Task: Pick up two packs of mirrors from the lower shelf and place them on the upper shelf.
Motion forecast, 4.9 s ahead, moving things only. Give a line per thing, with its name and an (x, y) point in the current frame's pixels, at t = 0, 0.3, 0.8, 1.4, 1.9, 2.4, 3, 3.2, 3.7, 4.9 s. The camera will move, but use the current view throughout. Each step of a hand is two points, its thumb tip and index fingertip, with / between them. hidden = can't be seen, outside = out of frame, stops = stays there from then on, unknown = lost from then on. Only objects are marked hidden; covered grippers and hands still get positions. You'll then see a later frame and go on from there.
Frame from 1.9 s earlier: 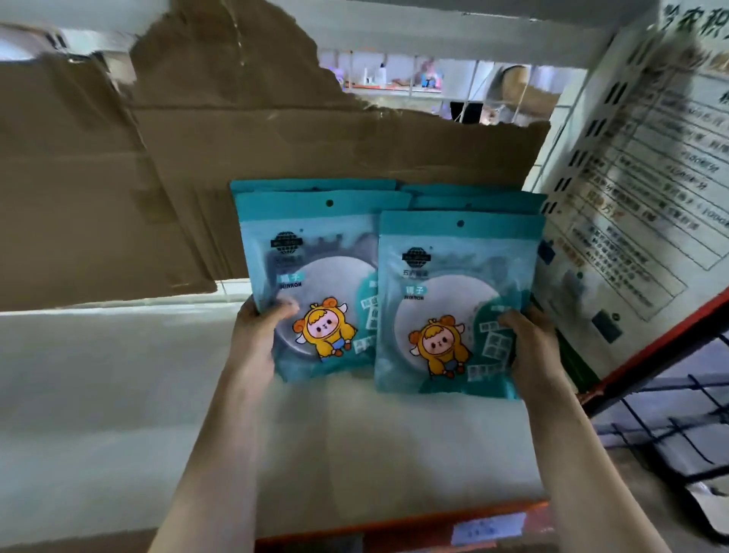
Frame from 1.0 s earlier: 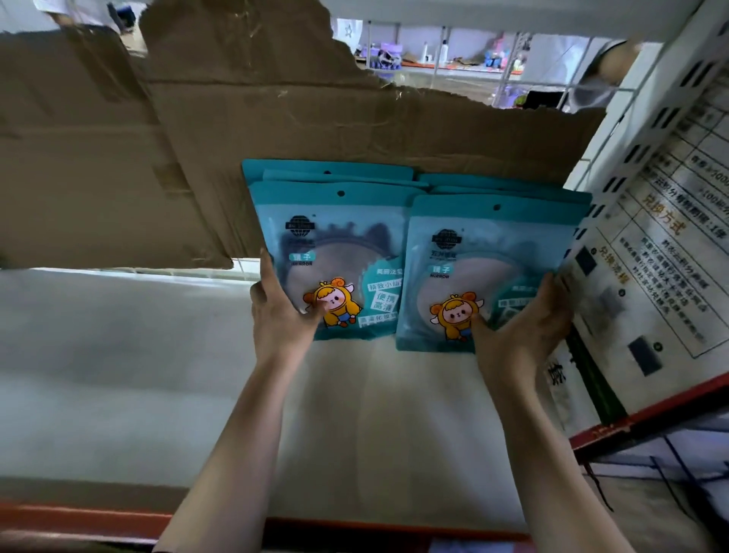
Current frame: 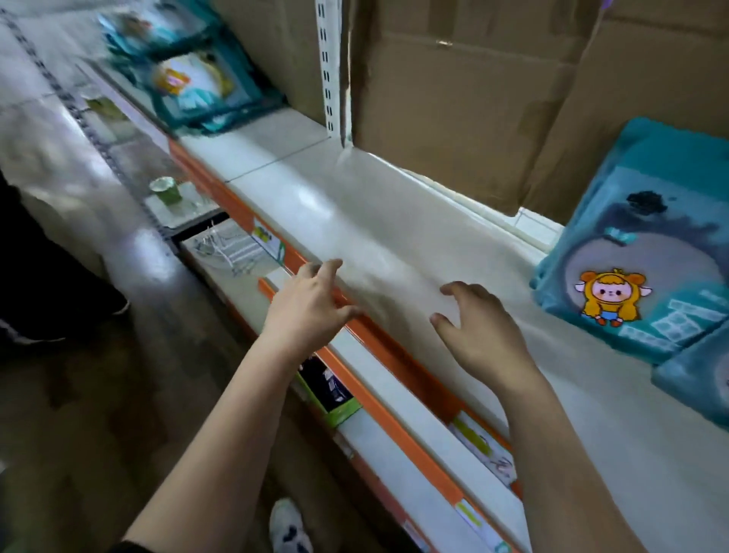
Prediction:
teal pack with orange mirror: hidden hidden hidden hidden hidden hidden (142, 81) (142, 92) (134, 60) (356, 218)
teal pack with yellow mirror: (196, 85) (196, 85) (196, 85) (196, 85) (196, 85) (191, 108) (218, 126) (214, 123) (214, 100) (397, 338)
left hand: (359, 303)/(339, 251) (237, 286)/(221, 241) (72, 245)/(57, 215) (48, 148)/(32, 127) (81, 78)/(77, 68) (134, 67)/(134, 56) (153, 72)/(147, 55) (154, 74)/(150, 71) (139, 36)/(138, 38) (374, 183)/(362, 173)
right hand: (432, 308)/(440, 280) (293, 279)/(305, 255) (122, 223)/(136, 182) (87, 138)/(97, 112) (138, 118)/(156, 111) (153, 92)/(175, 89) (193, 97)/(206, 97) (191, 94)/(200, 91) (189, 77)/(186, 63) (389, 376)/(390, 374)

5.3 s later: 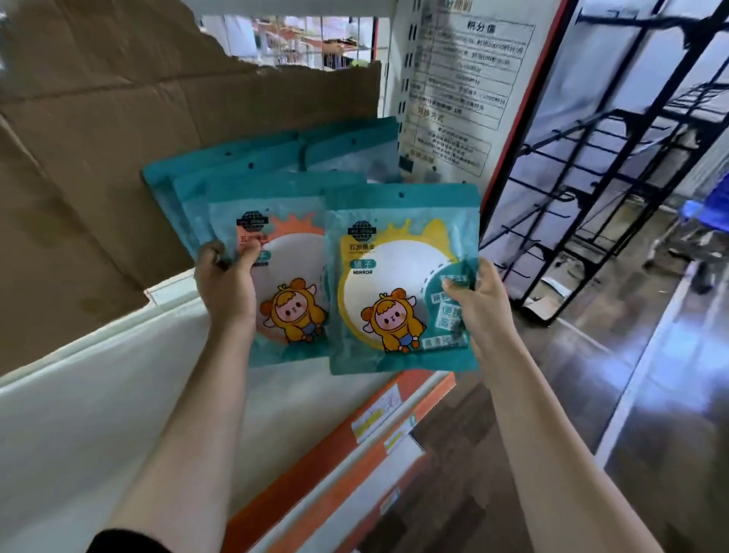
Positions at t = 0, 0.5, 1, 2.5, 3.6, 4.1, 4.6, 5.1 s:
teal pack with orange mirror: (285, 271) (316, 234) (323, 204) (291, 212) hidden hidden hidden hidden
teal pack with yellow mirror: (402, 279) (409, 222) (374, 192) (385, 188) hidden hidden hidden hidden
left hand: (255, 242)/(242, 245) (286, 217)/(275, 230) (267, 214)/(267, 231) (312, 263)/(293, 257) outside unknown
right hand: (442, 280)/(453, 271) (434, 228)/(441, 212) (391, 191)/(390, 177) (353, 259)/(350, 249) outside unknown

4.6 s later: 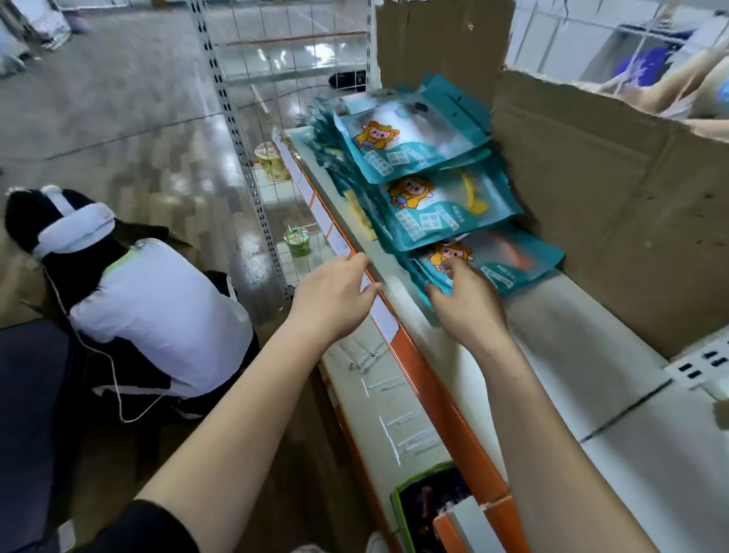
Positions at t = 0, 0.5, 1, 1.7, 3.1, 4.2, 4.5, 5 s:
teal pack with dark blue mirror: (408, 133) (408, 133) (401, 147) (422, 161) (483, 219) outside hidden hidden
teal pack with orange mirror: hidden hidden hidden (455, 141) (552, 282) hidden hidden hidden
left hand: (378, 273)/(368, 255) (368, 166)/(361, 161) (389, 116)/(381, 99) (403, 118)/(382, 122) (435, 148)/(440, 147) unknown
right hand: (429, 279)/(440, 262) (414, 223)/(436, 218) (424, 171)/(414, 179) (457, 172)/(445, 180) (578, 324)/(580, 314) unknown

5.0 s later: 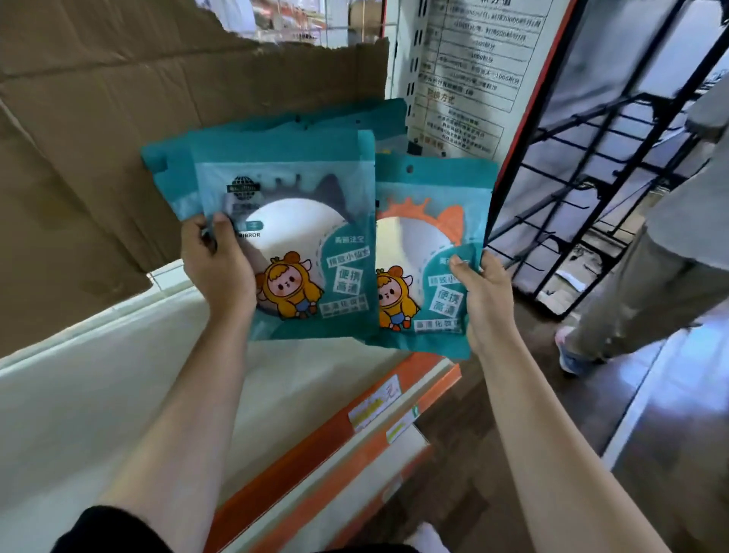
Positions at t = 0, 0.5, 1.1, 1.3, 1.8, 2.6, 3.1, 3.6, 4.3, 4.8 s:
teal pack with dark blue mirror: (292, 237) (270, 229) (255, 245) (253, 254) (256, 262) (249, 243) (282, 226) stops
teal pack with orange mirror: (424, 257) (392, 204) (354, 208) (357, 207) (354, 206) (363, 195) (360, 186) stops
left hand: (219, 220)/(226, 227) (251, 218)/(254, 223) (235, 225)/(233, 236) (235, 233)/(220, 249) (345, 256)/(305, 247) (327, 266)/(303, 264) (281, 349)/(224, 328) outside unknown
right hand: (449, 263)/(452, 260) (442, 188)/(442, 184) (402, 180)/(402, 180) (401, 178)/(404, 179) (393, 185)/(401, 179) (369, 234)/(365, 232) (318, 307)/(293, 281) outside unknown

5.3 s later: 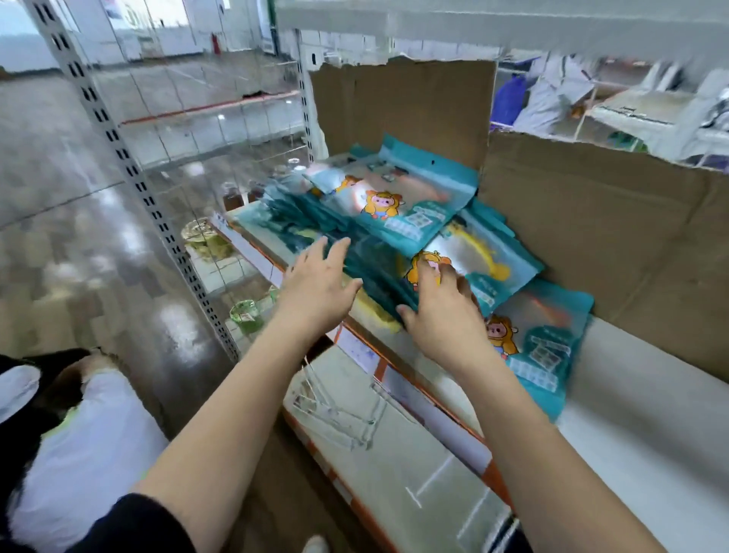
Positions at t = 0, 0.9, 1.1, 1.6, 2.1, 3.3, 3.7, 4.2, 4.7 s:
teal pack with grey-blue mirror: hidden (388, 169) (386, 163) (373, 172) (334, 203) (576, 481) outside outside hidden
teal pack with orange mirror: (401, 196) (426, 215) (423, 211) (426, 213) (404, 236) outside hidden hidden hidden
left hand: (359, 274)/(343, 232) (372, 161)/(366, 152) (379, 147)/(366, 147) (373, 131)/(363, 150) (311, 146)/(317, 174) (604, 442)/(625, 503) outside unknown
right hand: (400, 305)/(421, 265) (409, 193)/(448, 193) (416, 187)/(456, 181) (426, 191)/(432, 198) (405, 221)/(409, 217) outside unknown

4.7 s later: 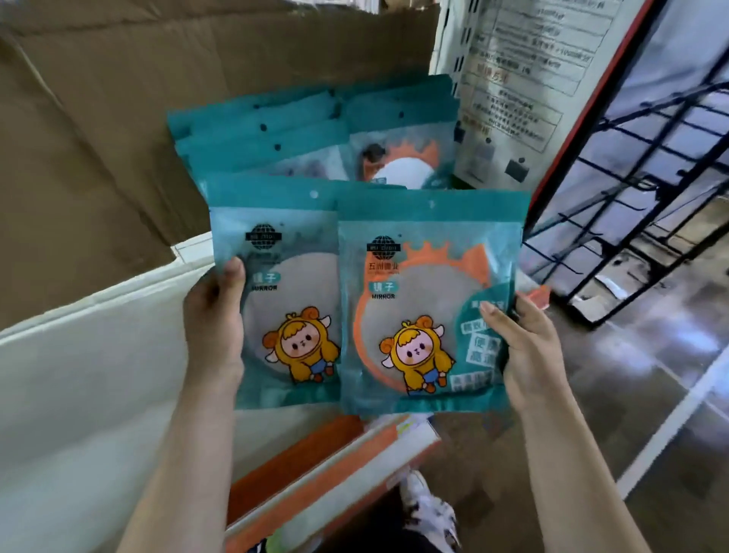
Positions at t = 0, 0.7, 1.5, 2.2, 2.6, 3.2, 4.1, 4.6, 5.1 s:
teal pack with grey-blue mirror: (290, 291) (276, 224) (267, 235) (320, 210) (320, 210) hidden hidden hidden hidden
teal pack with orange mirror: (427, 302) (412, 160) (400, 168) (420, 172) hidden hidden hidden hidden hidden
left hand: (237, 251)/(253, 260) (267, 190)/(268, 188) (299, 234)/(250, 232) (289, 322)/(249, 313) outside unknown
right hand: (481, 307)/(476, 293) (435, 167)/(439, 153) (422, 169)/(432, 160) (341, 267)/(325, 245) (156, 495)/(129, 454) unknown

